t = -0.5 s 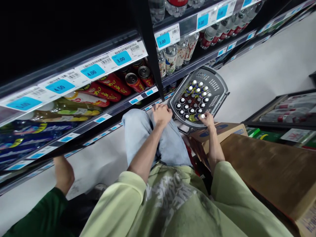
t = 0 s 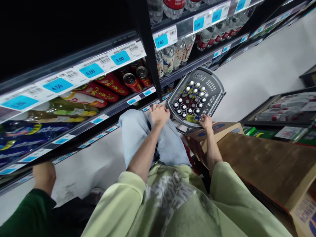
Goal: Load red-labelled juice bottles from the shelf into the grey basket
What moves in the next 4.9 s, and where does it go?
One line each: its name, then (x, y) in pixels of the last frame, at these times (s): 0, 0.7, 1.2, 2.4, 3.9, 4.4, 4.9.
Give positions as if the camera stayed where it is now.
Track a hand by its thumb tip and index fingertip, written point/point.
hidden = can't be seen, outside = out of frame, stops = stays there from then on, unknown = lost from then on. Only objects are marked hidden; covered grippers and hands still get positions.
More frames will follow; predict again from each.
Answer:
left hand: (166, 110)/(166, 111) (165, 109)/(166, 110) (160, 111)/(163, 112) (35, 153)/(47, 143) unknown
right hand: (198, 121)/(201, 119) (169, 123)/(166, 118) (154, 131)/(160, 117) (150, 126)/(157, 113) (150, 124)/(158, 113) (150, 125)/(156, 113) (149, 128)/(147, 118)

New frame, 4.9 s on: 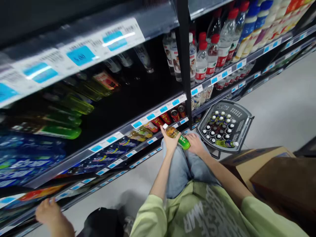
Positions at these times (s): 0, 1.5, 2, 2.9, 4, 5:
green-labelled tea bottle: hidden (182, 139) (183, 138) (185, 142) (189, 137) (196, 135)

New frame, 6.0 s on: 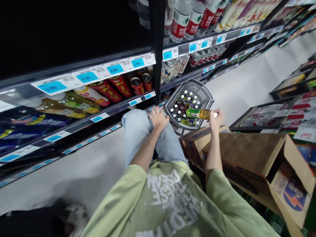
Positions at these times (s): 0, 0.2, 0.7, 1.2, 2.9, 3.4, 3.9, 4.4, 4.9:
green-labelled tea bottle: (200, 114) (200, 114) (196, 117) (194, 117) (192, 116) (190, 120) stops
left hand: (166, 116)/(165, 112) (164, 113)/(163, 110) (165, 112)/(165, 110) (165, 112)/(165, 110) (165, 112)/(165, 110) (161, 110)/(162, 110) (161, 114)/(161, 112) (156, 127)/(157, 118) unknown
right hand: (210, 110)/(212, 114) (209, 110)/(211, 112) (201, 114)/(202, 115) (199, 114)/(201, 115) (197, 115)/(198, 113) (162, 119)/(161, 118) (163, 122)/(162, 121) (154, 125)/(154, 115) (150, 124)/(152, 113)

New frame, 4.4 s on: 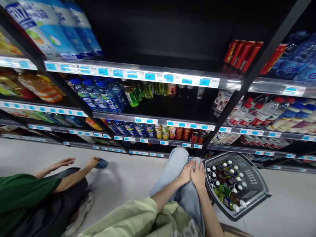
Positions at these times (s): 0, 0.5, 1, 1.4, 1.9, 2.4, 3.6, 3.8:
green-labelled tea bottle: (130, 94) (130, 94) (130, 94) (130, 94) (130, 96) hidden (192, 148) (195, 157)
right hand: (193, 168)/(196, 161) (190, 165)/(196, 158) (191, 165)/(197, 159) (191, 165)/(197, 158) (190, 164)/(196, 159) (190, 164)/(195, 158) (183, 163)/(195, 154) (187, 162)/(192, 157)

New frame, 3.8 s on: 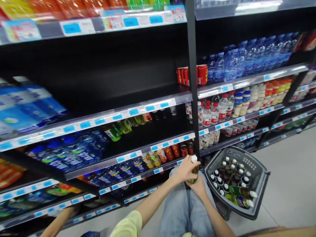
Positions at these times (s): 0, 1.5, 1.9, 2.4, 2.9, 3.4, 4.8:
green-labelled tea bottle: (193, 170) (191, 161) stops
left hand: (196, 176)/(200, 163) (185, 154)/(191, 156) (186, 153)/(192, 154) (186, 154)/(193, 154) (187, 154)/(192, 154) (187, 154)/(192, 156) (189, 156)/(189, 156)
right hand: (187, 179)/(191, 171) (191, 172)/(195, 170) (191, 172)/(195, 170) (192, 172)/(196, 171) (192, 171)/(196, 171) (192, 171)/(196, 171) (194, 173)/(195, 174)

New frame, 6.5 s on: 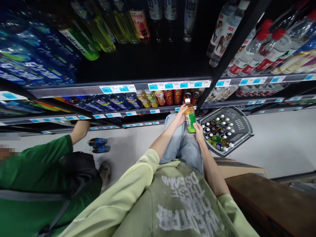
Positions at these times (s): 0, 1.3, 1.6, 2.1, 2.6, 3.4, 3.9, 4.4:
green-labelled tea bottle: (190, 117) (189, 117) (189, 117) (188, 125) (191, 131) (223, 126) (230, 133) hidden
left hand: (188, 106)/(188, 102) (188, 107)/(188, 105) (188, 107)/(188, 105) (195, 113)/(195, 115) unknown
right hand: (193, 123)/(191, 123) (192, 124)/(191, 122) (195, 122)/(190, 125) (196, 121)/(191, 131) (196, 117)/(200, 121) (236, 121)/(238, 124) (237, 129)/(239, 132) unknown

